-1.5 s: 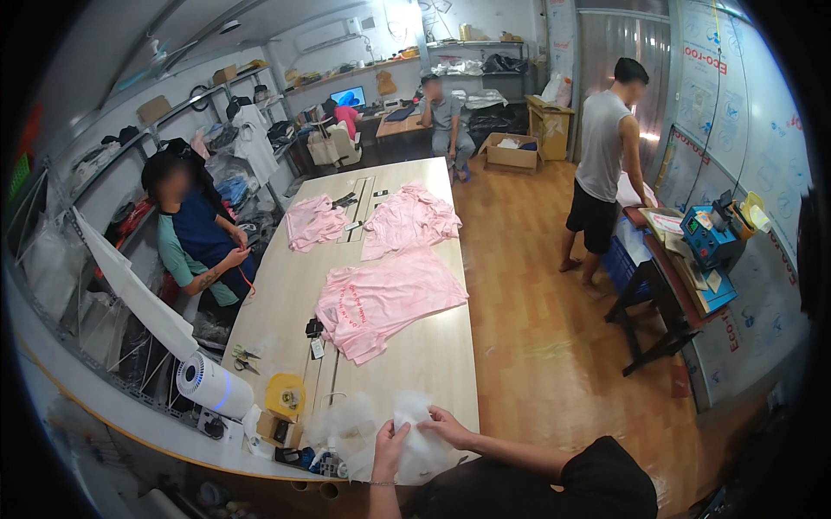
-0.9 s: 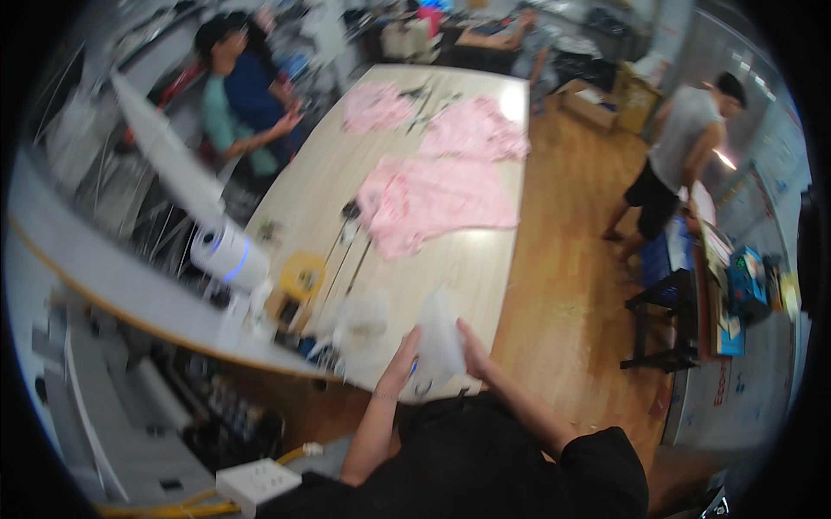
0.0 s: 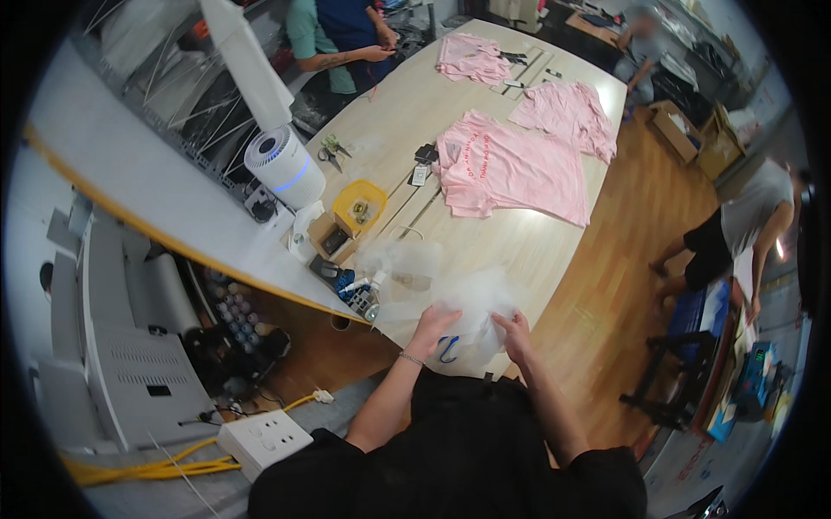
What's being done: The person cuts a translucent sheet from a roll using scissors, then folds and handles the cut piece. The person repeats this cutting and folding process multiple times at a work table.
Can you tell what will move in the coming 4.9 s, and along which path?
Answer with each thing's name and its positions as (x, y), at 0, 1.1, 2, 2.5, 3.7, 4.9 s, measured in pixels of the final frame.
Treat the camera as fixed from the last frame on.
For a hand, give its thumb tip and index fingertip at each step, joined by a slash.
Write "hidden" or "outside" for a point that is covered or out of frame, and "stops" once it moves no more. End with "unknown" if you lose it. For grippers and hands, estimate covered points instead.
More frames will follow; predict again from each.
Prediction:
large folded translucent sheet: (473, 314) (407, 292) (439, 309) stops
left hand: (460, 312)/(460, 301) (373, 311)/(368, 308) (458, 314)/(460, 289) (447, 308)/(446, 284) (507, 276)/(504, 271) (446, 293)/(441, 286)
right hand: (495, 316)/(496, 306) (448, 290)/(459, 277) (479, 357)/(487, 322) (472, 355)/(482, 329) stops

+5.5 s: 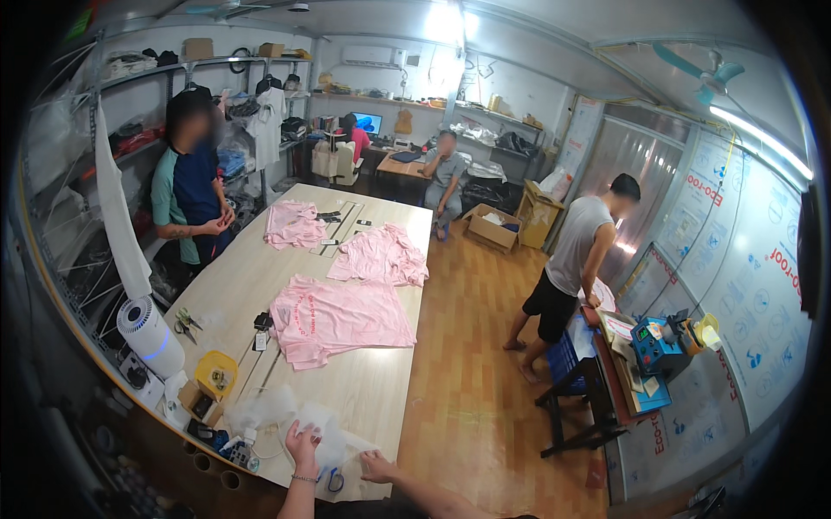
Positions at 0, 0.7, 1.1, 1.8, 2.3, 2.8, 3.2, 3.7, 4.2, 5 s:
small translucent sheet piece: (314, 422) (331, 413) (370, 431) (389, 441) (390, 440) (375, 439) (373, 441) (376, 436) (373, 437) (381, 444)
left hand: (310, 430)/(298, 420) (326, 421)/(321, 410) (363, 432)/(361, 421) (375, 441)/(367, 430) (374, 442)/(378, 440) (362, 441)/(362, 425) (360, 441)/(358, 421) (362, 433)/(358, 420) (357, 426)/(359, 427) (367, 432)/(369, 431)
right hand: (361, 480)/(360, 454) (360, 471)/(363, 453) (386, 428)/(379, 428) (383, 438)/(388, 426) (382, 441)/(393, 422) (372, 444)/(391, 424) (376, 443)/(385, 432) (378, 441)/(395, 426) (374, 441)/(387, 428) (383, 448)/(395, 438)

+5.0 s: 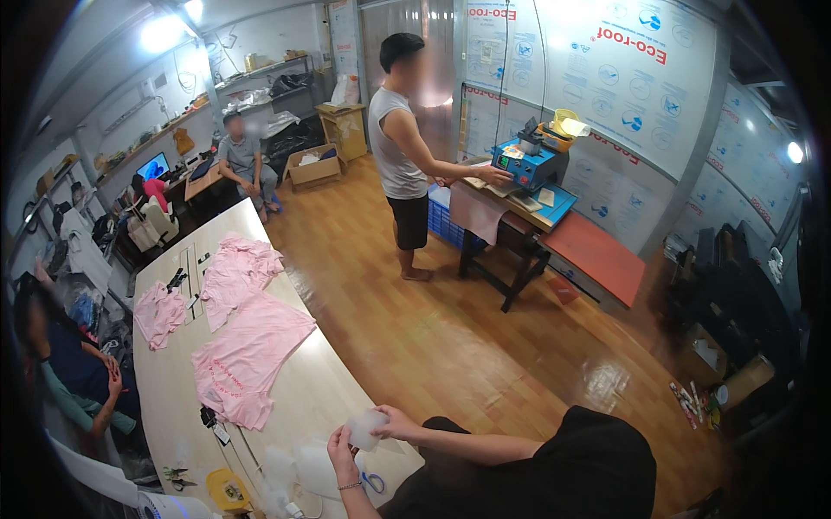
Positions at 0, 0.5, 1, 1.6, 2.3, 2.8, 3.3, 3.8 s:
small translucent sheet piece: (365, 428) (370, 430) (333, 450) (330, 452) (326, 450) (314, 458) stops
left hand: (346, 430)/(347, 427) (348, 432)/(357, 429) (320, 455)/(328, 450) (321, 449)/(326, 445) (316, 452)/(315, 448) (316, 458)/(305, 453) stops
right hand: (369, 431)/(369, 414) (373, 432)/(373, 416) (340, 451)/(333, 436) (337, 455)/(333, 435) (328, 453)/(320, 437) stops

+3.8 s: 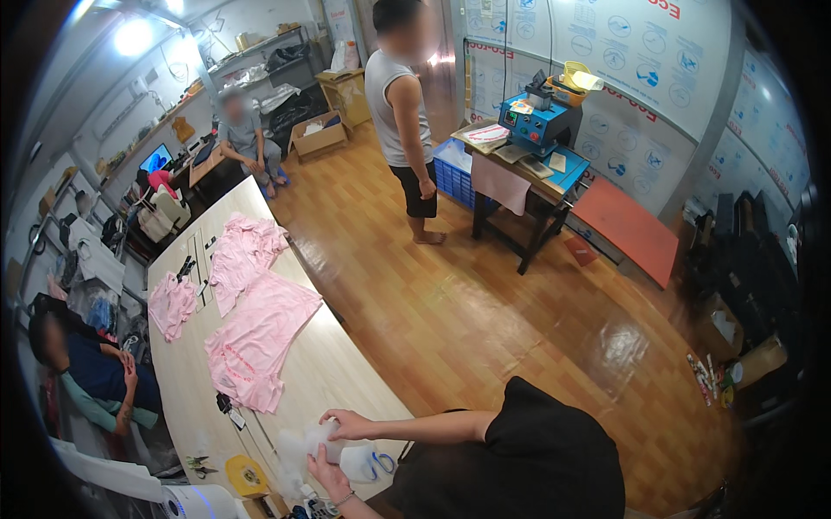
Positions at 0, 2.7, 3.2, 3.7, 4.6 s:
left hand: (320, 446)/(313, 441) (318, 442)/(315, 439) (319, 443)/(315, 438) (321, 442)/(316, 437) (339, 443)/(340, 440)

